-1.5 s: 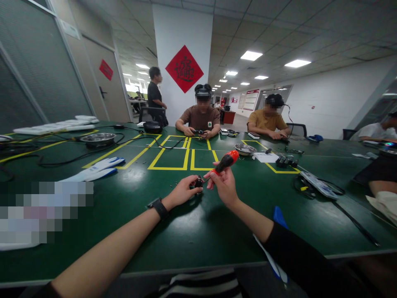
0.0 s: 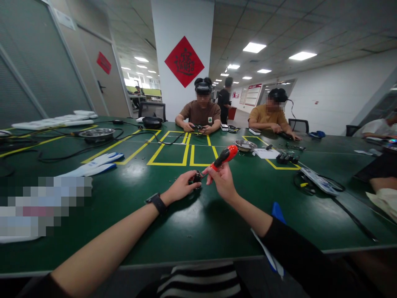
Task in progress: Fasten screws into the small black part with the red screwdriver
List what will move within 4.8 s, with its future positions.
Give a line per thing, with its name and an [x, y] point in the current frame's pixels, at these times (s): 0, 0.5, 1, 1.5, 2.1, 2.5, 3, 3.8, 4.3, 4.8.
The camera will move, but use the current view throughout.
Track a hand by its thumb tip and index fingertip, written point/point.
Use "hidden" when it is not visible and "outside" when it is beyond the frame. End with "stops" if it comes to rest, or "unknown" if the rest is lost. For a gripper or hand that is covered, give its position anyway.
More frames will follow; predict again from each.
red and black screwdriver: [221, 160] [221, 159] [220, 159] [224, 167] [228, 169] [224, 161] [224, 162] [223, 160] [225, 161] [221, 158]
right hand: [210, 169]/[214, 164] [215, 166]/[212, 160] [214, 168]/[212, 159] [209, 171]/[216, 167] [212, 167]/[217, 169] [219, 164]/[217, 159] [219, 164]/[219, 159] [216, 164]/[215, 157] stops

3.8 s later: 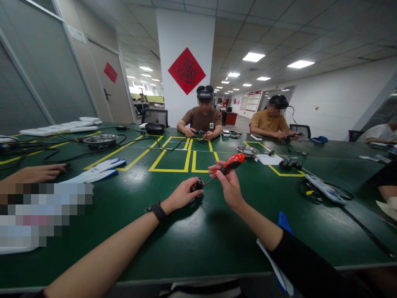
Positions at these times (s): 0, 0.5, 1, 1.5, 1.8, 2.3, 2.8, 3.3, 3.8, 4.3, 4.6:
red and black screwdriver: [226, 167] [228, 169] [224, 165] [223, 163] [225, 166] [223, 164] [222, 170] [221, 173] [221, 171] [220, 165] [221, 166]
right hand: [220, 172]/[218, 164] [218, 171]/[217, 171] [216, 172]/[216, 167] [218, 172]/[215, 165] [215, 172]/[217, 168] [214, 173]/[215, 167] [211, 178]/[215, 173] [211, 182]/[211, 173] [212, 181]/[212, 173] [215, 175]/[215, 166] [213, 176]/[215, 169]

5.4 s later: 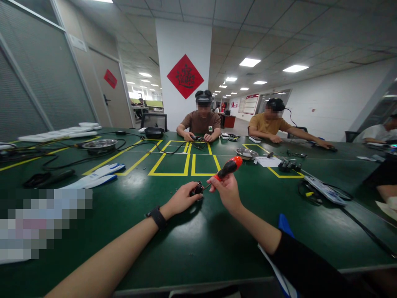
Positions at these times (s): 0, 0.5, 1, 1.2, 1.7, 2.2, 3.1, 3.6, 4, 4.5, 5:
right hand: [212, 179]/[219, 173] [212, 181]/[211, 172] [213, 182]/[212, 173] [213, 182]/[212, 173] [216, 177]/[219, 172] [214, 177]/[220, 173] [219, 176]/[215, 167] [213, 180]/[216, 171] [210, 183]/[215, 174] [211, 183]/[211, 171] [212, 180]/[213, 171]

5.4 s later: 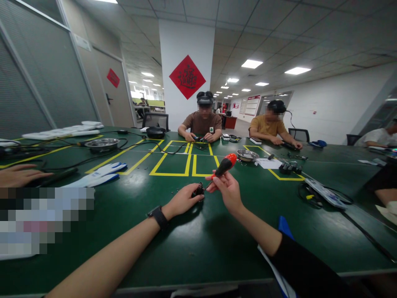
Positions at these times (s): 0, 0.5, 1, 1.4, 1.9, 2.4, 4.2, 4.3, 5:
red and black screwdriver: [222, 168] [222, 167] [225, 168] [232, 179] [242, 178] [230, 179] [220, 183] stops
small black part: [198, 191] [198, 191] [198, 191] [198, 191] [199, 192] [197, 191] hidden [136, 168] [170, 174]
left hand: [204, 196]/[203, 194] [204, 196]/[203, 194] [204, 196]/[204, 193] [204, 196]/[204, 193] [205, 199]/[205, 187] [202, 198]/[203, 182] unknown
right hand: [216, 179]/[215, 172] [218, 178]/[217, 169] [221, 176]/[221, 170] [216, 178]/[222, 179] [235, 171]/[233, 176] [223, 174]/[221, 176] [215, 178]/[213, 185] stops

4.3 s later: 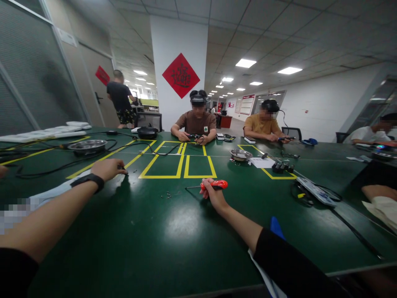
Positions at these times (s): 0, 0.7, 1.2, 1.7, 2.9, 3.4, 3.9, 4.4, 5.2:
red and black screwdriver: [211, 185] [211, 185] [216, 185] [212, 194] [205, 197] [218, 184] [215, 183] [208, 183] [204, 185]
small black part: [122, 171] [159, 177] [192, 182] [193, 193] [195, 195] stops
left hand: [129, 174]/[123, 168] [137, 162]/[129, 159] [190, 177]/[193, 179] [193, 186]/[198, 185] [179, 176]/[182, 183] [168, 175]/[167, 182] [172, 185]/[171, 185] [175, 193]/[175, 188] [175, 192]/[176, 190]
right hand: [205, 181]/[203, 188] [205, 181]/[203, 188] [205, 182]/[204, 182] [196, 195]/[202, 186] [193, 202]/[197, 190] [206, 180]/[203, 184] [206, 182]/[207, 183] [206, 180]/[203, 184] [203, 182]/[201, 185]

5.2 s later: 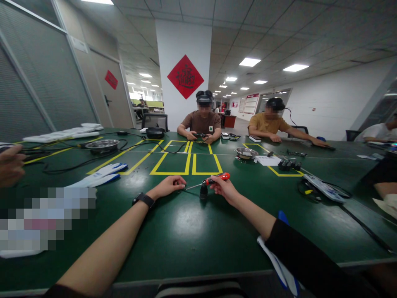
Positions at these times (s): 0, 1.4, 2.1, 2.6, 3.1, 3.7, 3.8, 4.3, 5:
red and black screwdriver: [213, 180] [216, 177] [217, 176] [214, 192] [213, 195] stops
tiny metal screw: [185, 188] [187, 184] [185, 175] [194, 179] [204, 184] [208, 182] [207, 184] hidden hidden
left hand: [186, 186]/[186, 184] [185, 182]/[188, 185] [185, 175]/[186, 175] [200, 180]/[198, 186] [206, 182]/[204, 188] [209, 196]/[205, 184] [207, 196]/[206, 188] [206, 195]/[205, 188] [206, 195]/[202, 190]
right hand: [213, 177]/[211, 180] [219, 173]/[213, 178] [213, 180]/[212, 173] [217, 186]/[210, 184] [207, 186]/[207, 186] [210, 181]/[211, 182] [210, 184]/[209, 184] [206, 191]/[205, 191] [205, 193]/[205, 192]

